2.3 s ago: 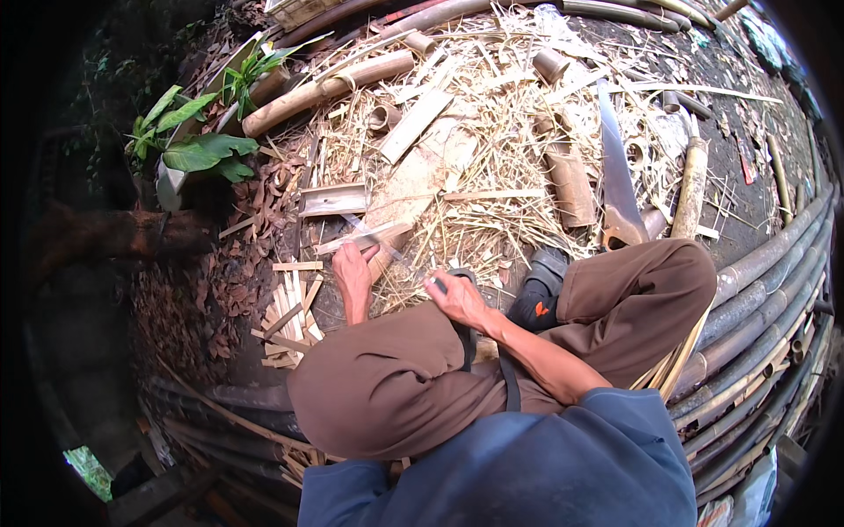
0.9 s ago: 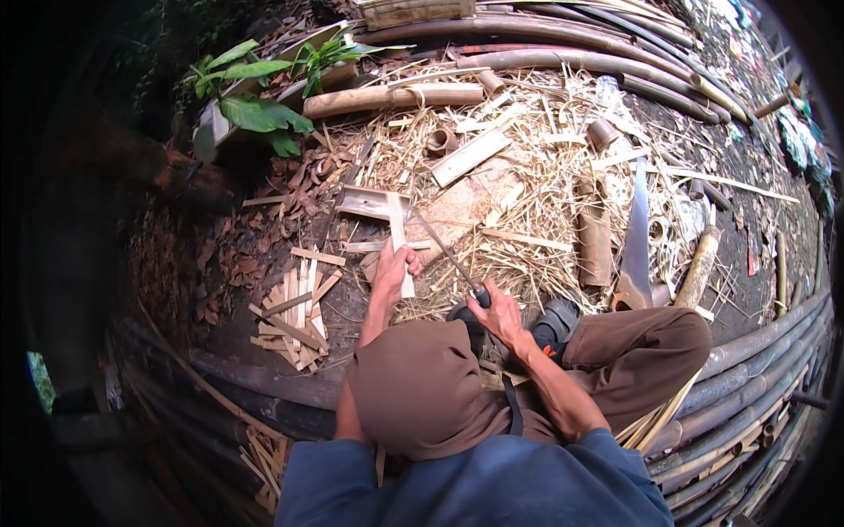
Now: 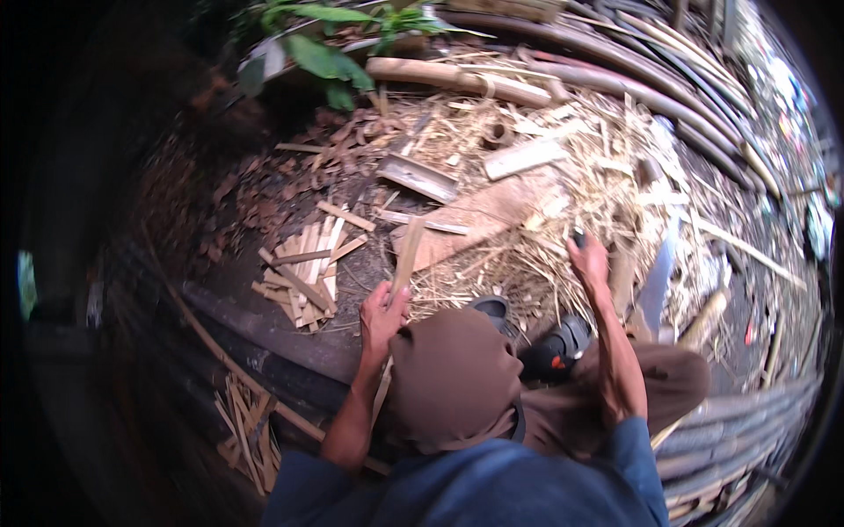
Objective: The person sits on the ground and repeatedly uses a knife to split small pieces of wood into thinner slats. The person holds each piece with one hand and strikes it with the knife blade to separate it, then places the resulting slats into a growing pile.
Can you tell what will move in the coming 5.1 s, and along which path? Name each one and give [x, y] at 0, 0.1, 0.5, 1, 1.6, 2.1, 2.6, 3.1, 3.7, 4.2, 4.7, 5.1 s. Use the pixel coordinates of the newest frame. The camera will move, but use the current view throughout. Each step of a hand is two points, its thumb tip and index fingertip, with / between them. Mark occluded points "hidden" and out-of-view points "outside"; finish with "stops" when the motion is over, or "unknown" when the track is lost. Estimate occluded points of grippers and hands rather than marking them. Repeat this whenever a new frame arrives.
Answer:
long knife with black handle: [576, 213] [574, 198] [553, 261] [531, 290] [446, 254] [468, 264] [506, 227] [508, 225] [511, 228] [506, 209] [511, 198] [511, 192]
thin pale bamboo slat: [407, 258] [375, 266] [326, 242] hidden hidden hidden hidden hidden hidden hidden hidden hidden
narrow bamboo slat: [423, 223] [423, 223] [423, 223] [434, 214] [439, 228] [443, 228] [464, 202] [491, 227] [498, 229] [501, 226] [504, 215] [507, 212]
left hand: [404, 288]/[407, 295] [374, 288]/[378, 296] [328, 252]/[325, 252] [395, 185]/[396, 189] [425, 223]/[430, 239] [426, 231]/[426, 235] [448, 198]/[469, 201] [488, 217]/[491, 234] [497, 220]/[495, 237] [497, 214]/[502, 230] [497, 206]/[507, 216] [501, 200]/[507, 217]
right hand: [569, 239]/[578, 240] [571, 240]/[576, 245] [547, 314]/[547, 320] [525, 337]/[531, 347] [469, 295]/[476, 309] [484, 301]/[487, 313] [509, 279]/[520, 245] [519, 245]/[507, 265] [521, 245]/[510, 268] [514, 245]/[509, 228] [518, 229]/[517, 208] [519, 234]/[516, 215]

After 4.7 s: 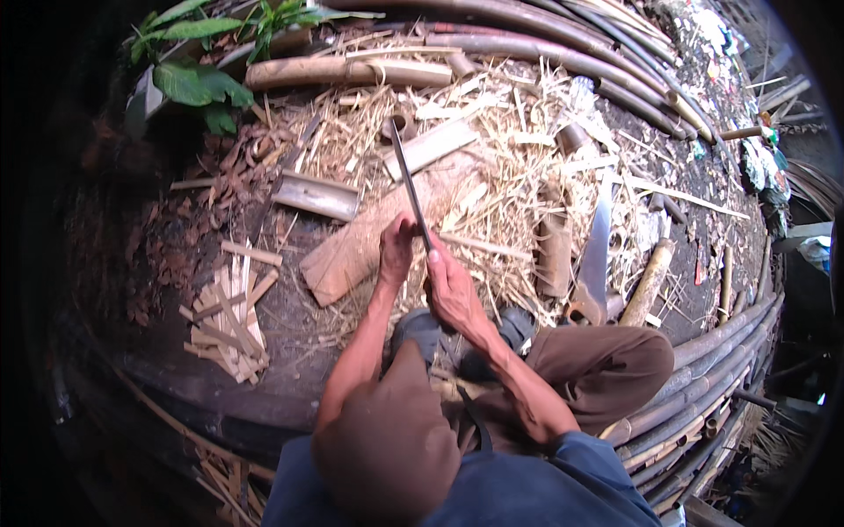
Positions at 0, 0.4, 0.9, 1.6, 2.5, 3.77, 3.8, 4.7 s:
long knife with black handle: [418, 213] [417, 205] [414, 209] [428, 250] [447, 248] [420, 267] [423, 269] [459, 186]
narrow bamboo slat: [414, 231] [417, 227] [402, 240] [414, 274] [426, 262] [363, 227] [362, 225] [397, 258]
left hand: [405, 219]/[419, 225] [408, 213]/[419, 226] [368, 231]/[384, 236] [455, 293]/[452, 280] [479, 307]/[479, 286] [338, 236]/[337, 235] [329, 232]/[329, 234] [345, 282]/[337, 262]
right hand: [432, 249]/[428, 222] [435, 255]/[428, 228] [431, 254]/[429, 236] [442, 305]/[452, 298] [470, 300]/[465, 293] [437, 302]/[449, 295] [440, 308]/[451, 297] [445, 246]/[452, 222]

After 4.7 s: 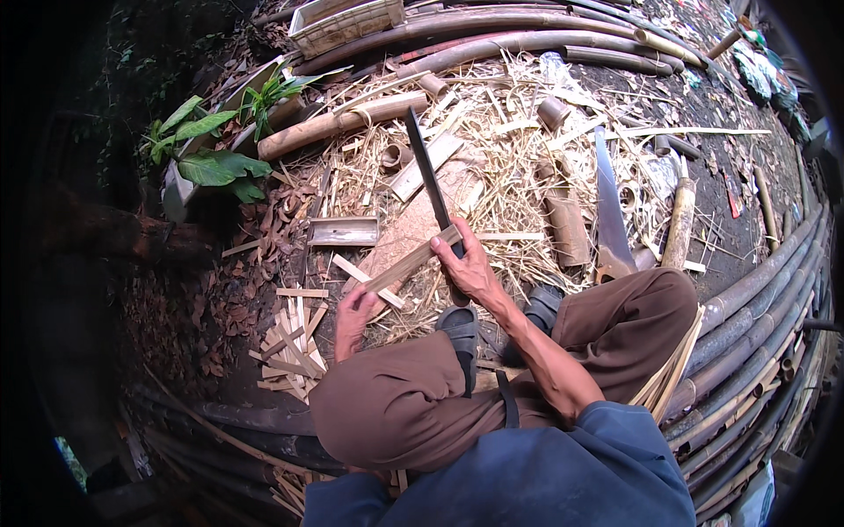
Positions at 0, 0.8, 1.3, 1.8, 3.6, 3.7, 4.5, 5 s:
long knife with black handle: [434, 188] [380, 238] [357, 247] [352, 244] [399, 230] [394, 232] [424, 253] [422, 277]
narrow bamboo slat: [409, 263] [419, 247] [425, 248] [423, 247] [404, 238] [387, 254] [388, 258] [315, 322]
left hand: [375, 296]/[368, 282] [397, 235]/[416, 243] [420, 243]/[427, 258] [419, 244]/[428, 253] [369, 250]/[382, 264] [365, 251]/[376, 265] [369, 251]/[382, 265] [310, 367]/[324, 360]
right hand: [434, 241]/[442, 220] [448, 255]/[444, 236] [445, 250]/[442, 275] [439, 254]/[439, 278] [425, 281]/[431, 287] [419, 283]/[425, 290] [453, 283]/[457, 292] [466, 283]/[471, 297]

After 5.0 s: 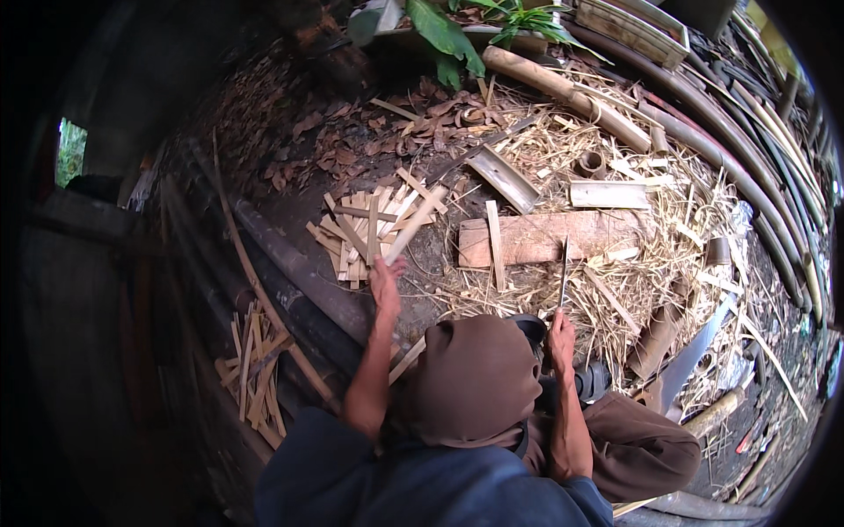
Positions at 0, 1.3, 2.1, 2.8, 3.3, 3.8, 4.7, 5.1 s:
long knife with black handle: [563, 283] [579, 297] [620, 317] [620, 317] [591, 305] [566, 299] [577, 285] [549, 258]
thin split bamboo slat: [496, 245] [529, 239] [537, 250] [507, 274] [505, 249] [515, 239] [526, 214] [526, 232]
left hand: [377, 257]/[392, 261] [525, 227]/[531, 222] [548, 256]/[550, 256] [510, 275]/[516, 270] [470, 246]/[471, 244] [495, 232]/[498, 230] [508, 202]/[508, 204] [511, 221]/[512, 220]
right hand: [560, 310]/[550, 321] [545, 325]/[545, 330] [546, 290]/[546, 299] [590, 318]/[587, 317] [542, 332]/[553, 333] [528, 306]/[532, 316] [550, 305]/[543, 318] [532, 297]/[537, 308]

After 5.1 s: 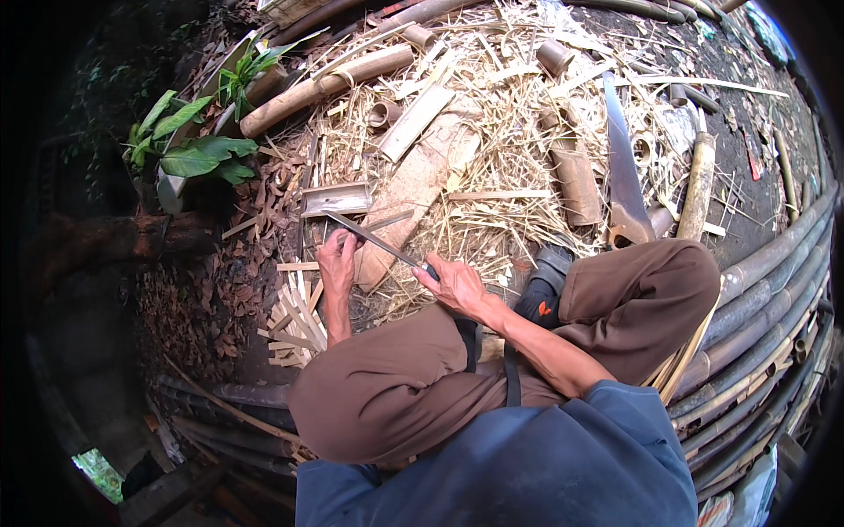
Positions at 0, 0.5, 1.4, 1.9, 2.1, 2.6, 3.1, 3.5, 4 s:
long knife with black handle: [381, 244] [419, 231] [452, 226] [452, 226] [452, 226] [452, 226] [452, 226] [452, 226] [459, 220]
thin split bamboo slat: [376, 225] [376, 226] [413, 247] [419, 231] [424, 229] [467, 197] [418, 248] [476, 188] [352, 292]
left hand: [352, 234]/[354, 232] [354, 229]/[357, 225] [360, 230]/[382, 237] [373, 228]/[389, 234] [376, 219]/[391, 229] [468, 284]/[464, 295] [382, 236]/[395, 247] [427, 272]/[421, 274] [350, 281]/[351, 282]
right hand: [421, 270]/[439, 270] [446, 256]/[461, 261] [458, 238]/[464, 247] [467, 234]/[473, 248] [468, 232]/[474, 245] [494, 219]/[496, 236] [443, 271]/[450, 288] [478, 222]/[476, 236] [485, 242]/[485, 245]

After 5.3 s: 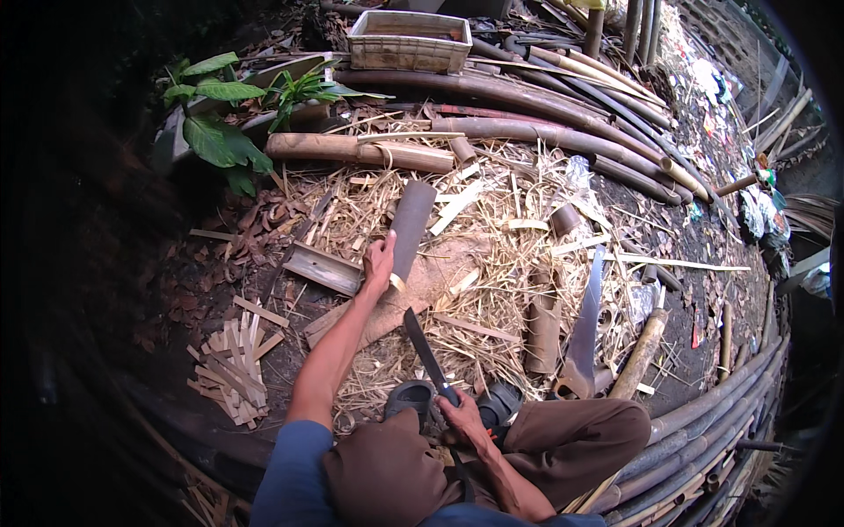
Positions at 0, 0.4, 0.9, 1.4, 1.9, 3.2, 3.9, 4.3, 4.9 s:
long knife with black handle: [430, 358] [459, 323] [397, 291] [400, 290] [395, 288] [435, 343] [454, 328] [386, 312] [462, 278]
half-round bamboo section: [409, 232] [372, 275] [395, 296] [395, 292] [397, 288] [465, 280] [495, 281] stops
dark-skinned bamboo strip: hidden hidden hidden hidden hidden [423, 310] [363, 348] [359, 327] [343, 346]
left hand: [388, 233]/[388, 250] [382, 274]/[370, 265] [402, 304]/[396, 298] [402, 305]/[398, 297] [399, 307]/[392, 298] [421, 325]/[420, 299] [374, 341]/[370, 341] [353, 326]/[366, 332] [350, 374]/[354, 367]
right hand: [437, 398]/[441, 398] [455, 377]/[463, 365] [416, 340]/[417, 331] [412, 335]/[410, 333] [406, 339]/[413, 327] [433, 352]/[443, 352] [450, 364]/[456, 359] [421, 351]/[431, 333] [469, 316]/[476, 311]

